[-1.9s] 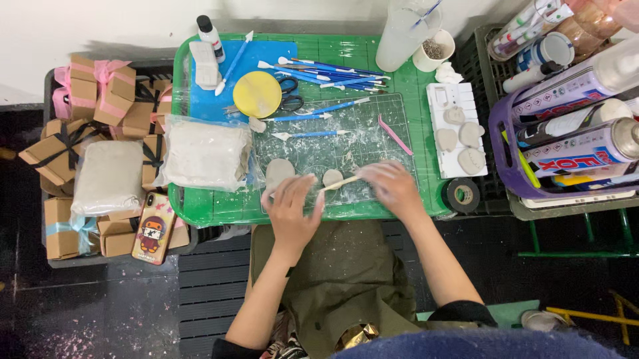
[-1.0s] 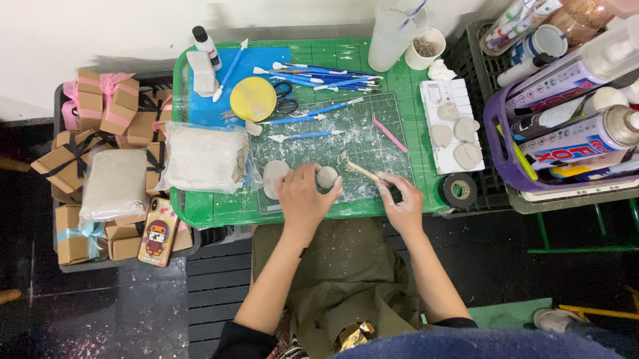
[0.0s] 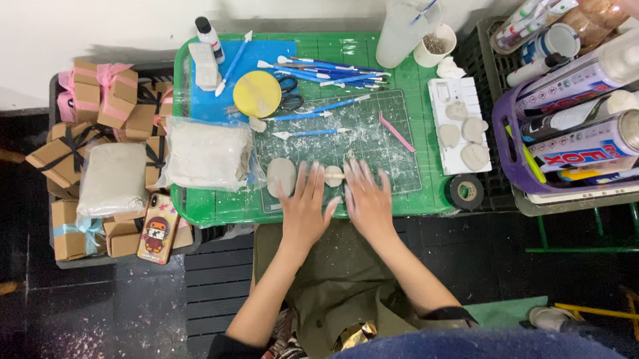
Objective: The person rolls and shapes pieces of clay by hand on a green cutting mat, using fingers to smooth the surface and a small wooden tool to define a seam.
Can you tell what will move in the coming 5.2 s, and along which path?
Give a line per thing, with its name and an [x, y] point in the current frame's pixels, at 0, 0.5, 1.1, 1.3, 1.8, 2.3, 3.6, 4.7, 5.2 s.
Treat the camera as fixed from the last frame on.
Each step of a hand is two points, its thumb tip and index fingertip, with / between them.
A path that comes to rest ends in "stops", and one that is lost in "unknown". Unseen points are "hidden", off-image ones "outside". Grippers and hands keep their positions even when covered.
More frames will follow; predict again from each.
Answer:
wooden sculpting tool: [339, 176] [336, 174] [339, 171] [337, 180] [339, 171] [340, 170] [386, 175] [344, 187] [341, 180]
left hand: [337, 199]/[321, 170] [338, 203]/[316, 169] [344, 187]/[317, 149] [345, 211]/[317, 170] [349, 195]/[323, 154] [348, 200]/[324, 161] [341, 193]/[344, 173] [345, 223]/[327, 191] [349, 218]/[322, 179]
right hand: [349, 189]/[346, 166] [345, 190]/[342, 163] [347, 184]/[343, 153] [350, 198]/[343, 168] [349, 175]/[341, 151] [350, 175]/[340, 156] [392, 181]/[391, 170] [356, 197]/[352, 185] [348, 197]/[347, 170]

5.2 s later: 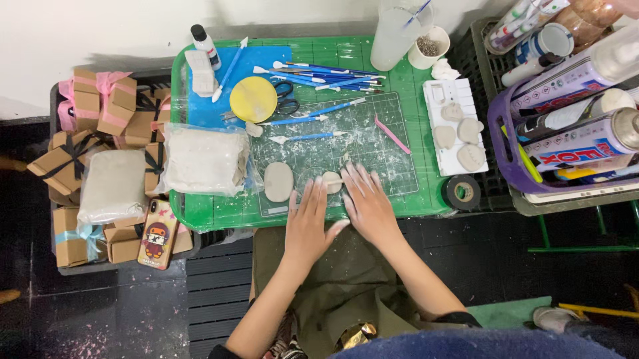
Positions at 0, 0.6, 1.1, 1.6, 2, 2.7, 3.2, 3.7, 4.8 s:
wooden sculpting tool: [338, 182] [350, 188] [375, 166] [377, 157] stops
left hand: [347, 220]/[320, 181] [322, 224]/[299, 192] [290, 209]/[267, 191] [279, 212]/[258, 194] [287, 211]/[270, 196] [329, 202]/[320, 183] [336, 196]/[321, 175] [335, 195]/[320, 175] [339, 197]/[323, 170]
right hand: [346, 198]/[345, 172] [365, 186]/[360, 177] [370, 170]/[375, 160] [328, 200]/[336, 176] [328, 198]/[334, 166] [342, 180]/[339, 173] [351, 188]/[338, 177] [351, 187]/[339, 173] [356, 194]/[344, 179]

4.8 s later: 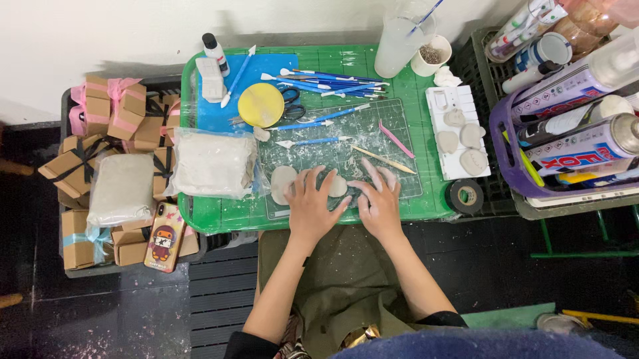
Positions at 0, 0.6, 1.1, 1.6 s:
wooden sculpting tool: [383, 160] [383, 160] [383, 162] [373, 175]
left hand: [346, 200]/[330, 173] [342, 201]/[326, 186] [340, 209]/[322, 182] [337, 199]/[330, 187]
right hand: [363, 196]/[351, 182] [369, 194]/[359, 179] [378, 164]/[379, 156] [371, 159]/[372, 150]

